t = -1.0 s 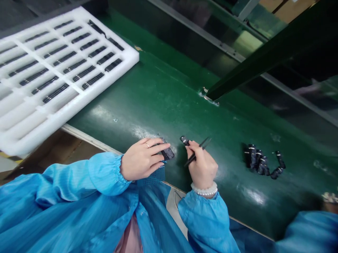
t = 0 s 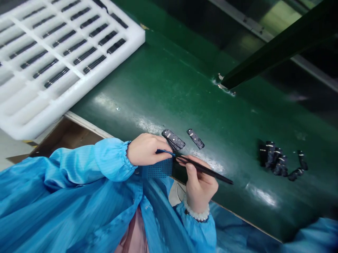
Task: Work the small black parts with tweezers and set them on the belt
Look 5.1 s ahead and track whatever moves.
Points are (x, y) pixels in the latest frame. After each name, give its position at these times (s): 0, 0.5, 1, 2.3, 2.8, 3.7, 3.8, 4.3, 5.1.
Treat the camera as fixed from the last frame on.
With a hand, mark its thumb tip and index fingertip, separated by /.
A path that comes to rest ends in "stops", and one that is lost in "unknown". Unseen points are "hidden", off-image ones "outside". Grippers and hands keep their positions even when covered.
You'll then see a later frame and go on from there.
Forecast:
black tweezers: (203, 169) (202, 166) (203, 167) (210, 155) (209, 156) (206, 167) (207, 168) (187, 155) (198, 162)
blue dotted sticker sheet: (157, 167) (157, 168) (156, 169) (158, 168) (158, 169) (158, 169) (159, 168) (154, 160) (154, 165)
small black plastic part: (174, 138) (174, 138) (174, 138) (175, 140) (175, 141) (175, 140) (175, 142) (173, 139) (195, 137)
left hand: (171, 154)/(172, 155) (170, 155)/(171, 158) (170, 154)/(170, 158) (173, 154)/(170, 155) (174, 154)/(171, 155) (172, 155)/(170, 156) (172, 154)/(170, 154) (168, 145)/(167, 146) (166, 151)/(168, 151)
right hand: (186, 163)/(187, 157) (184, 162)/(185, 156) (186, 162)/(186, 157) (195, 148)/(195, 147) (194, 148)/(194, 146) (192, 155)/(196, 148) (191, 154)/(196, 145) (183, 150)/(178, 147) (182, 159)/(182, 151)

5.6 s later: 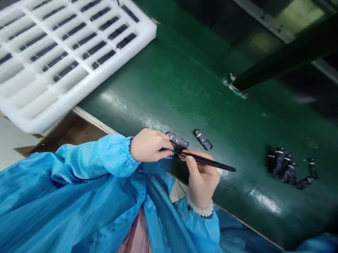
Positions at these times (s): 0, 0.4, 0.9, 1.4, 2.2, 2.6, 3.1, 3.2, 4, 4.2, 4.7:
black tweezers: (205, 161) (203, 161) (205, 161) (217, 156) (215, 156) (214, 158) (208, 164) (203, 167) (204, 167) (205, 168) (201, 170)
blue dotted sticker sheet: (158, 164) (157, 165) (157, 166) (160, 170) stops
right hand: (186, 156)/(188, 153) (183, 156)/(186, 152) (184, 157)/(187, 153) (199, 147)/(200, 146) (196, 147)/(198, 146) (194, 149)/(196, 147) (190, 151)/(192, 149) (187, 153)/(190, 150) stops

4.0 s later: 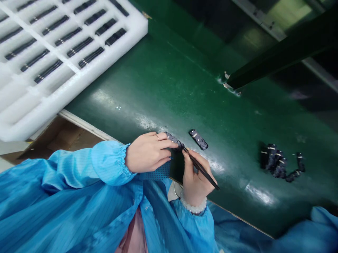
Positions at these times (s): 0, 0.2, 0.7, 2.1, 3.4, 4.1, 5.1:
right hand: (185, 155)/(187, 151) (185, 155)/(187, 151) (184, 156)/(185, 151) (286, 176)/(271, 173) (181, 155)/(185, 150) stops

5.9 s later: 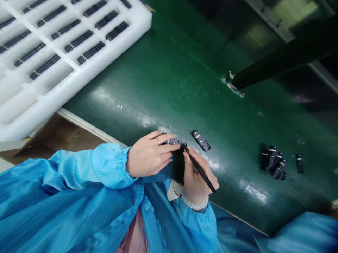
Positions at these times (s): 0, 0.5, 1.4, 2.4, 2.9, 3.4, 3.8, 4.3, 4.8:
black tweezers: (201, 171) (202, 172) (200, 173) (214, 161) (212, 161) (187, 155) (201, 162) (224, 153) (233, 183)
blue dotted sticker sheet: (160, 175) (160, 175) (160, 175) (160, 173) (159, 174) (157, 167) (157, 165) (156, 166) (161, 170)
small black plastic part: (175, 142) (175, 142) (175, 142) (174, 142) (174, 142) (171, 141) (180, 145) (201, 137) (203, 139)
left hand: (174, 158)/(170, 157) (174, 157)/(171, 156) (174, 158)/(171, 156) (174, 158)/(171, 156) (173, 159)/(169, 157) (172, 152)/(169, 149) (173, 150)/(169, 148) (172, 151)/(168, 149) (175, 159)/(176, 156)
right hand: (184, 154)/(188, 152) (185, 155)/(189, 153) (184, 156)/(186, 153) (192, 152)/(194, 148) (190, 152)/(192, 148) (181, 151)/(178, 148) (193, 153)/(190, 153) (215, 144)/(216, 144) (216, 166)/(213, 156)

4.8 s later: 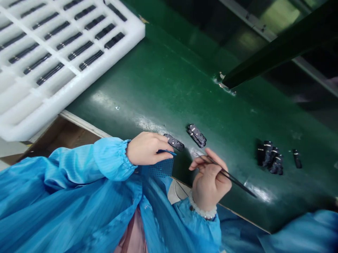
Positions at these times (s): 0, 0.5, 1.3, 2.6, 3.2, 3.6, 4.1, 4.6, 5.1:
black tweezers: (227, 175) (206, 169) (200, 165) (209, 159) (208, 168) (190, 162) (212, 151) (199, 162) (196, 160)
blue dotted sticker sheet: (158, 167) (158, 165) (156, 167) (157, 171) (157, 171) (156, 164) (155, 163) stops
small black plastic part: (174, 142) (174, 142) (174, 142) (175, 142) (175, 142) (173, 143) (199, 135) stops
left hand: (172, 155)/(173, 154) (171, 154)/(171, 152) (170, 155)/(168, 155) (172, 158)/(169, 155) (172, 159)/(169, 156) (170, 150)/(168, 148) (171, 151)/(168, 149) (167, 152)/(168, 144) (168, 153)/(164, 147)
right hand: (210, 160)/(208, 151) (186, 162)/(189, 156) (181, 161)/(181, 156) (191, 150)/(192, 148) (194, 157)/(199, 149) (180, 154)/(179, 149) (203, 142)/(209, 135) (188, 158)/(184, 151) (178, 157)/(179, 151)

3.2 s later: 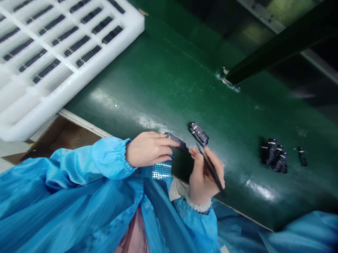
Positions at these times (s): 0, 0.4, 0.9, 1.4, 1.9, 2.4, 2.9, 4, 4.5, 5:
black tweezers: (210, 167) (192, 161) (214, 149) (201, 161) (197, 159) (196, 158) (199, 158) (209, 165) (207, 165) (202, 168)
blue dotted sticker sheet: (158, 170) (157, 163) (156, 162) (154, 160) (154, 161) (155, 162) (155, 162) (156, 167) stops
small black plastic part: (176, 141) (174, 142) (201, 133) stops
left hand: (173, 158)/(170, 155) (171, 149)/(169, 147) (172, 150)/(169, 148) (168, 151)/(169, 143) (169, 151)/(165, 146) (169, 152)/(165, 146) (169, 152)/(164, 146) (169, 156)/(163, 150) stops
right hand: (195, 155)/(201, 148) (182, 153)/(180, 148) (204, 140)/(211, 133) (189, 157)/(186, 150) (179, 156)/(180, 150) (180, 154)/(179, 149) (180, 154)/(180, 150) (189, 157)/(190, 153) (302, 163)/(272, 154) (188, 158)/(192, 149)

